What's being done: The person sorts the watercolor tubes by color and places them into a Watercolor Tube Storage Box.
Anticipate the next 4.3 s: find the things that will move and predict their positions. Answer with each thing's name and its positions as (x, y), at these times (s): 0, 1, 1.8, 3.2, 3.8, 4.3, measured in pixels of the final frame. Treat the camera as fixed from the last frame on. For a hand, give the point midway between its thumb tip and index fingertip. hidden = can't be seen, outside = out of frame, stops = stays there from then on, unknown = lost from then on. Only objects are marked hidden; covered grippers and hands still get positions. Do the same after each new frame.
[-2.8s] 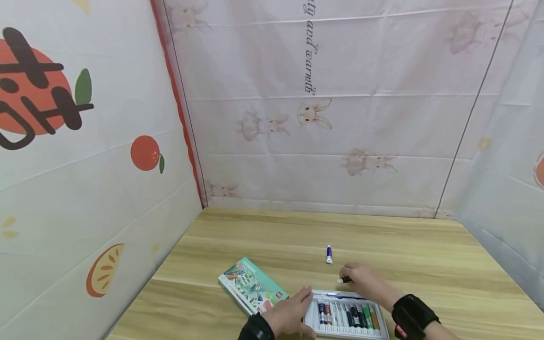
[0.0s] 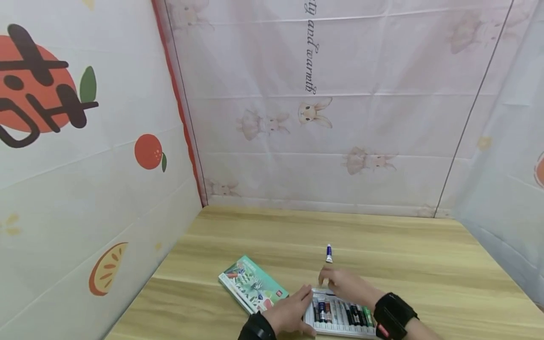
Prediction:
purple watercolor tube: (329, 253) (338, 258) (346, 279) (331, 281) (317, 301) (315, 306)
white paint tube tray: (344, 314) (344, 314) (344, 314) (346, 304) stops
left hand: (313, 311) (313, 311) (311, 306) (308, 300) (309, 300) unknown
right hand: (319, 285) (336, 262) (338, 271) (324, 280) (309, 300) (309, 304)

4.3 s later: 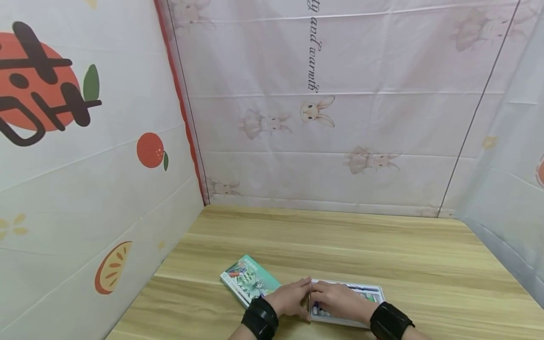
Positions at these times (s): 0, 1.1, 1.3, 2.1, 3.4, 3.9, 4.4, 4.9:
right hand: (310, 304) (311, 308) (317, 301) (335, 319) (323, 313) (325, 308) stops

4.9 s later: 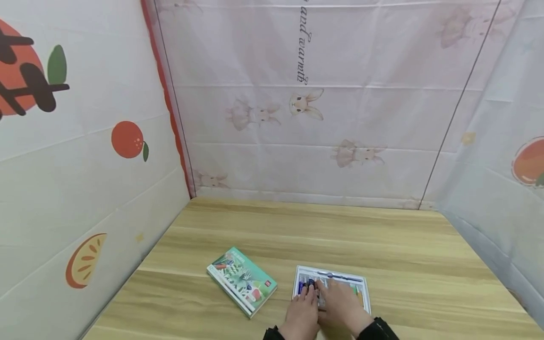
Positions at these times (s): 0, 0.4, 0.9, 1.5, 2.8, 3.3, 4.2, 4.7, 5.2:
right hand: (310, 296) (318, 281) (313, 283) (311, 286) (305, 279) (304, 278) (327, 300) (325, 302) (338, 299)

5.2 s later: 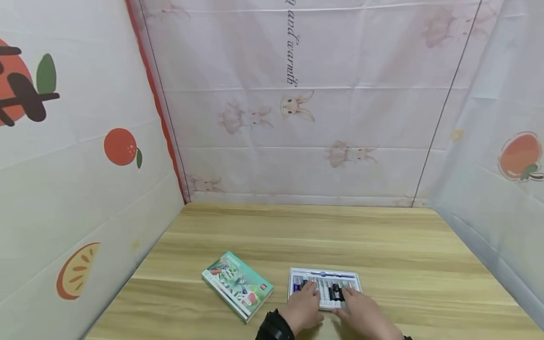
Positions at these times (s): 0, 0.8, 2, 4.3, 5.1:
black watercolor tube: hidden hidden hidden (338, 287) (325, 288)
purple watercolor tube: (297, 286) (297, 286) (297, 286) (333, 285) (321, 286)
white paint tube tray: (326, 290) (325, 290) (325, 290) (359, 291) (347, 294)
green illustrated box sleeve: (237, 285) (237, 285) (237, 285) (238, 286) (286, 282)
left hand: (318, 305) (316, 306) (311, 304) (219, 281) (263, 290)

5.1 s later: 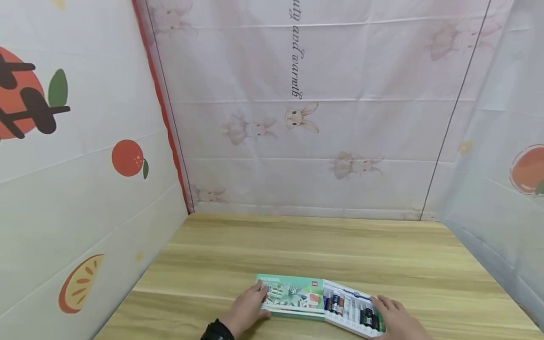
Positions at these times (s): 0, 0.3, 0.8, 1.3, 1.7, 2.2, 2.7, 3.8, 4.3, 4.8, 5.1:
white paint tube tray: (354, 310) (354, 309) (356, 307) (352, 305) (346, 305) (344, 303) (341, 301) (339, 299) (332, 299) (328, 299) (326, 298)
right hand: (366, 317) (365, 314) (367, 310) (361, 307) (355, 306) unknown

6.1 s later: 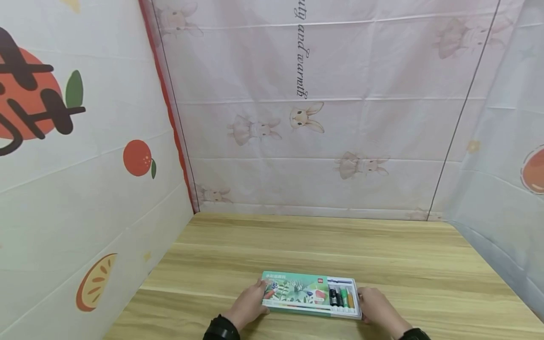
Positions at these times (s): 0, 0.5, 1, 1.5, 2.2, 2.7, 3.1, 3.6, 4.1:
white paint tube tray: (326, 297) (323, 296) (320, 296) (316, 296) (313, 295) (310, 295) (307, 295) (303, 294) hidden
right hand: (354, 296) (352, 297) (349, 296) (345, 297) (342, 296) (338, 295) (335, 296) (331, 297) unknown

